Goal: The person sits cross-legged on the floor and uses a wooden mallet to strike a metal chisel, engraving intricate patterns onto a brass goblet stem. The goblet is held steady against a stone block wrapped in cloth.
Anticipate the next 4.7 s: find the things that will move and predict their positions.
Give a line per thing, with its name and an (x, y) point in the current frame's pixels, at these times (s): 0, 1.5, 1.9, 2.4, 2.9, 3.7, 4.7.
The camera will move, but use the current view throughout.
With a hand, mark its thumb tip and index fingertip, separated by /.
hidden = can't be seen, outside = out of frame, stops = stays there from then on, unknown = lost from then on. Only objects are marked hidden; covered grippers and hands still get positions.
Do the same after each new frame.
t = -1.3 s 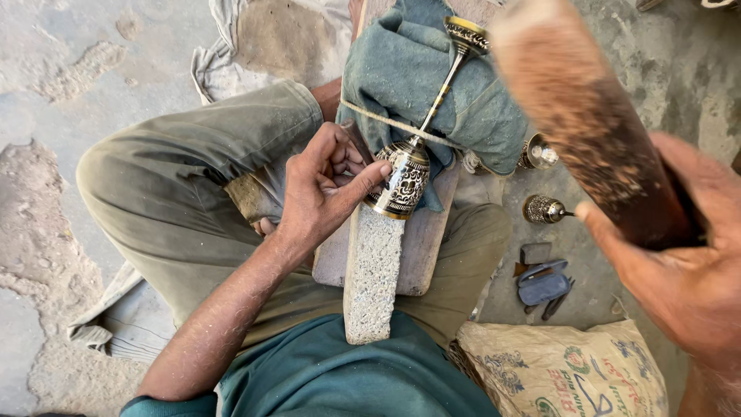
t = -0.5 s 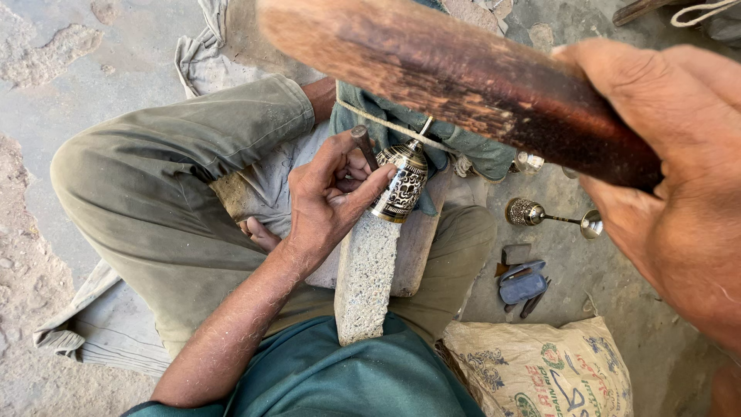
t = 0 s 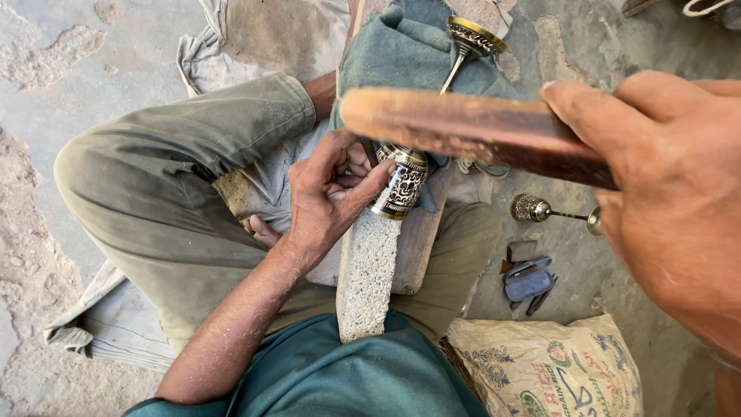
wooden mallet: (486, 133) (496, 125) (572, 82) (506, 93) (628, 120) (551, 54) (513, 61)
metal chisel: (370, 153) (373, 149) (368, 146) (376, 148) (357, 122) (383, 111) (388, 110)
left hand: (387, 168)/(367, 133) (390, 168)/(374, 137) (391, 168)/(367, 148) (395, 168)/(374, 143) (378, 152)/(361, 108) (397, 146)/(385, 102) (400, 144)/(392, 103)
right hand: (598, 175)/(558, 71) (587, 153)/(547, 69) (577, 147)/(570, 75) (572, 139)/(572, 67) (589, 177)/(612, 126) (644, 123)/(628, 39) (602, 112)/(568, 55)

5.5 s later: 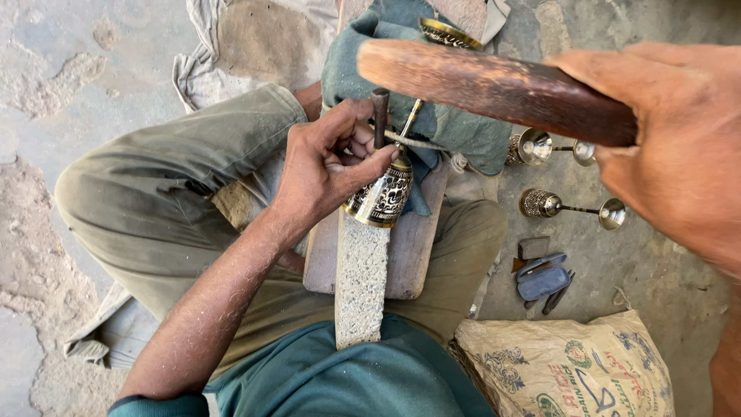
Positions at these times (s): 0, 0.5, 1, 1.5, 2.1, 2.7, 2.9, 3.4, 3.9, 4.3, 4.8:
wooden mallet: (504, 93) (519, 80) (547, 108) (609, 150) (574, 164) (693, 168) (629, 116) (561, 103) (519, 275) (483, 267) (459, 270)
metal chisel: (380, 119) (377, 120) (389, 121) (428, 130) (430, 144) (423, 138) (421, 142) (399, 126) (334, 206) (338, 234) (352, 214)
left hand: (391, 153)/(383, 116) (392, 152)/(380, 120) (398, 159)/(386, 131) (416, 172)/(434, 121) (416, 179)/(443, 134) (410, 175)/(437, 132) (409, 179)/(429, 146) (400, 165)/(407, 128) (337, 225)/(335, 200) (339, 253)/(340, 227) (367, 236)/(370, 212)
right hand: (594, 123)/(548, 54) (619, 132)/(580, 76) (626, 154)/(602, 100) (556, 224)/(579, 153) (567, 239)/(598, 160) (605, 214)/(617, 205) (586, 215)/(606, 176) (580, 180)/(587, 132) (434, 251)/(463, 248) (418, 249)/(444, 245) (407, 253)/(430, 248)

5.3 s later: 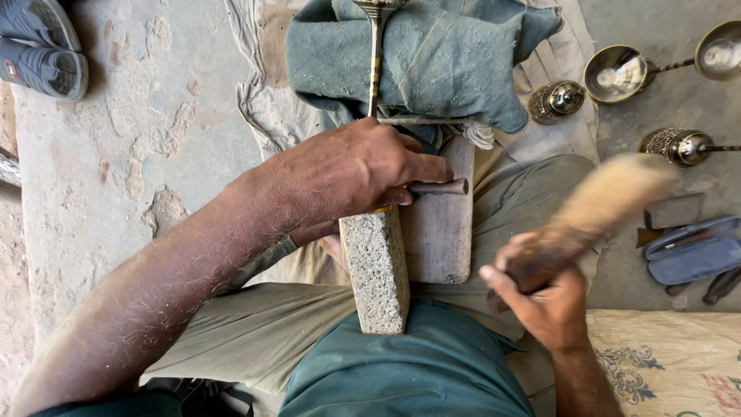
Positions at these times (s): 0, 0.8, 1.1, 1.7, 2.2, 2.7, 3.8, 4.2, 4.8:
wooden mallet: (575, 232) (551, 249) (555, 256) (592, 297) (565, 251) (588, 194) (640, 157) (583, 143) (579, 143)
metal chisel: (438, 188) (436, 208) (441, 201) (436, 216) (414, 141) (430, 126) (436, 139) stops
left hand: (410, 202)/(446, 175) (416, 201)/(454, 189) (415, 208)/(458, 189) (423, 194)/(461, 210) (410, 165)/(432, 149) (416, 161)/(442, 113) (412, 165)/(439, 125) (421, 169)/(440, 125) (416, 170)/(454, 124)
right hand: (492, 269)/(511, 254) (483, 269)/(499, 265) (487, 272)/(501, 269) (494, 272)/(505, 277) (492, 258)/(506, 255) (495, 242)/(512, 227) (537, 208)/(558, 188) (539, 213)/(551, 183) (539, 203)/(550, 175)

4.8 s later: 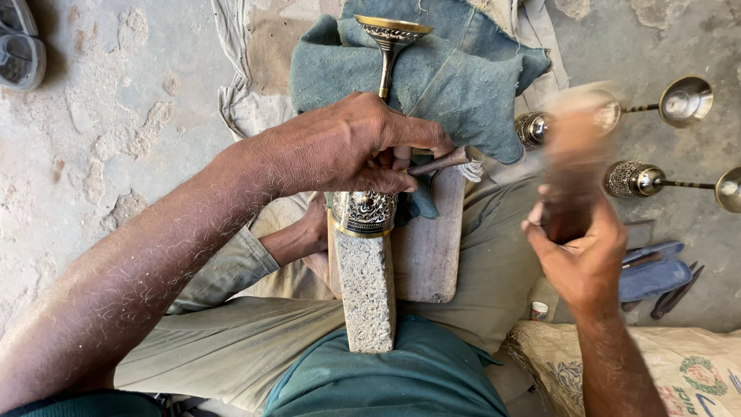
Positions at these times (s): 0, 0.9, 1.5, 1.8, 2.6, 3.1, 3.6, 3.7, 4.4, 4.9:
wooden mallet: (573, 168) (539, 160) (636, 182) (584, 146) (605, 144) (634, 282) (552, 149) (697, 67) (617, 77) (683, 76)
metal chisel: (438, 163) (437, 149) (433, 142) (439, 148) (442, 153) (411, 139) (392, 145) (397, 149) (400, 142) (401, 138)
left hand: (417, 192)/(456, 148) (418, 182)/(429, 142) (410, 176)/(420, 133) (414, 178)/(433, 134) (421, 182)/(442, 142) (399, 179)/(411, 132) (391, 184)/(392, 142) (393, 184)/(393, 146) (394, 180)/(402, 135) (393, 178)/(410, 123)
right hand: (533, 224)/(545, 198) (546, 214)/(556, 188) (543, 214)/(564, 198) (534, 212)/(552, 184) (542, 210)/(562, 185) (517, 244)/(553, 227) (599, 203)/(617, 176) (584, 173)/(607, 141) (592, 191)/(623, 151) (600, 197)/(639, 163)

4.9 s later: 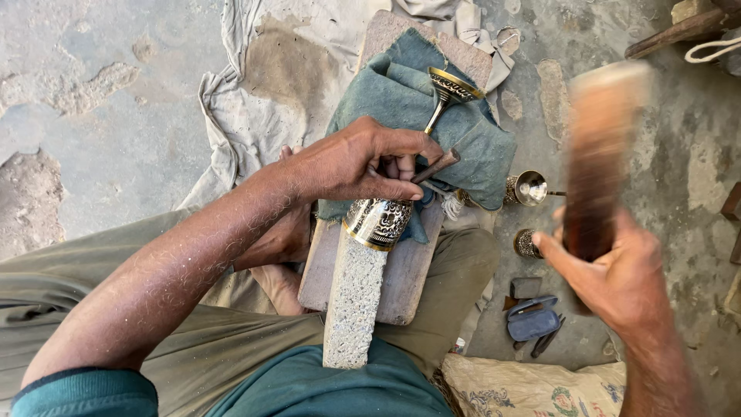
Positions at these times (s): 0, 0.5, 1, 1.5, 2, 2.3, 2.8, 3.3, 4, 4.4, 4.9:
wooden mallet: (596, 180) (537, 197) (635, 223) (533, 267) (595, 215) (521, 150) (483, 113) (474, 158) (472, 108) (480, 131) (508, 139)
metal chisel: (434, 168) (436, 173) (446, 180) (451, 195) (363, 165) (371, 162) (371, 161) (374, 167) (377, 163) (375, 165) (381, 163)
left hand: (418, 198)/(445, 159) (419, 200)/(452, 161) (428, 211)/(449, 172) (442, 211)/(475, 190) (385, 190)/(358, 180) (387, 190)/(367, 152) (387, 189)/(368, 151) (387, 189)/(371, 159) stops
right hand: (542, 242)/(563, 225) (539, 253)/(558, 219) (555, 251)/(575, 236) (482, 292)/(505, 284) (494, 257)/(506, 250) (576, 190)/(581, 151) (567, 178)/(561, 100) (562, 198)/(545, 114) (562, 180)/(545, 102) (565, 172)/(554, 103) (577, 174)/(561, 119)

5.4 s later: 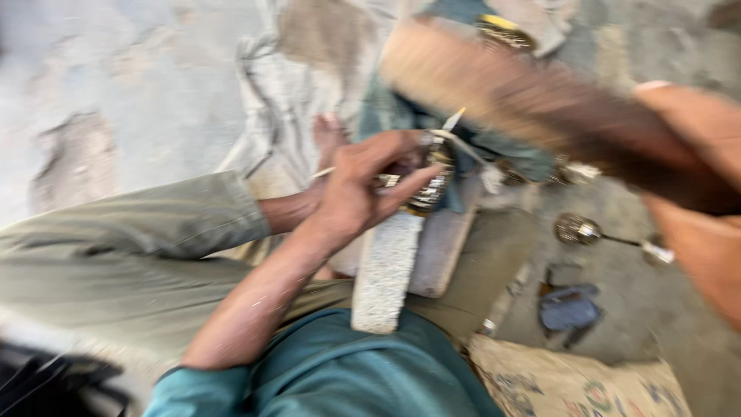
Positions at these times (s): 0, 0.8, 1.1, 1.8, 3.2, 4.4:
wooden mallet: (556, 122) (638, 225) (661, 191) (603, 108) (719, 176) (659, 269)
metal chisel: (421, 151) (414, 155) (420, 152) (425, 150) (444, 148) (416, 121)
left hand: (436, 171)/(423, 151) (427, 188)/(414, 158) (423, 188)/(420, 137) (425, 187)/(422, 141) (442, 185)/(456, 131) (424, 153)/(429, 118)
right hand: (612, 173)/(608, 115) (493, 233)/(515, 211) (527, 237)/(584, 194) (611, 183)/(626, 116) (635, 232)/(667, 209) (526, 266)/(561, 247)

